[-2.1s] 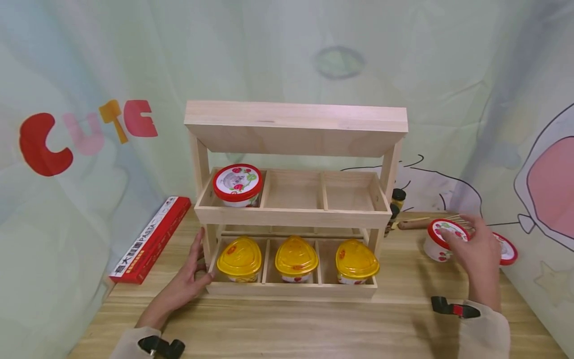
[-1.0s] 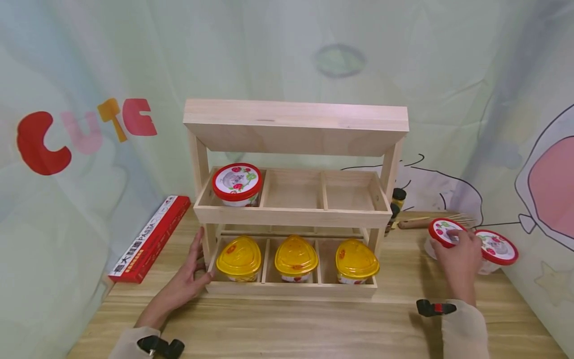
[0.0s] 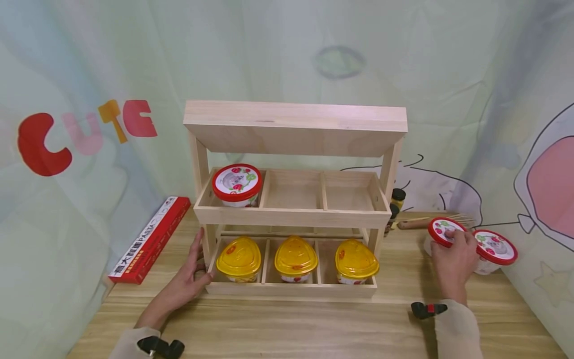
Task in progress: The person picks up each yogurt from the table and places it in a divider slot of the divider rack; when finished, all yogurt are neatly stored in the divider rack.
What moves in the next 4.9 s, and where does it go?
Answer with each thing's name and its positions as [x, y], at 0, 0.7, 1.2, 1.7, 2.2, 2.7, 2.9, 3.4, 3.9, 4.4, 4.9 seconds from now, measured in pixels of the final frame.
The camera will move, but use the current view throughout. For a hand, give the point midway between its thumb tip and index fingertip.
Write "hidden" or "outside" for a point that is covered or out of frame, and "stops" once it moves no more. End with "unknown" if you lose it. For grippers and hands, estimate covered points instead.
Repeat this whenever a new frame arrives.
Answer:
red-lidded white yogurt cup: [444, 236] [441, 234] [448, 223] [452, 213] [451, 204] [446, 195] [443, 193] [427, 188] [397, 184] [359, 179] [336, 175]
right hand: [428, 237] [425, 233] [434, 219] [442, 210] [440, 200] [434, 194] [431, 193] [415, 190] [385, 188] [348, 185] [327, 179]

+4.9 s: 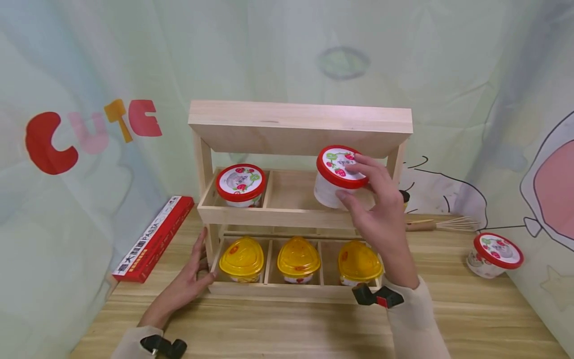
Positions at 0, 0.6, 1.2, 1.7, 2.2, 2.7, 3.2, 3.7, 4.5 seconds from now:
red-lidded white yogurt cup: [340, 176] [310, 178] [302, 185] stops
right hand: [331, 180] [302, 181] [294, 191] [295, 197] [315, 193] [374, 189] [423, 189] [476, 199] [505, 239]

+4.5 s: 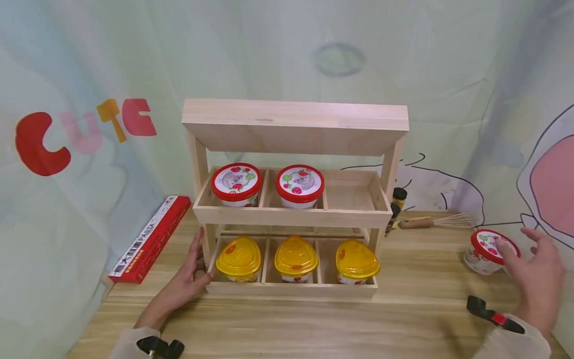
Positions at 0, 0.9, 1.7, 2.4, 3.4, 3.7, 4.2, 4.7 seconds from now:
red-lidded white yogurt cup: [490, 251] [489, 250] [489, 249] [493, 233] [494, 205] [488, 200] [464, 191] [448, 177]
right hand: [502, 236] [481, 249] [478, 248] [481, 230] [486, 204] [477, 201] [458, 196] [447, 186]

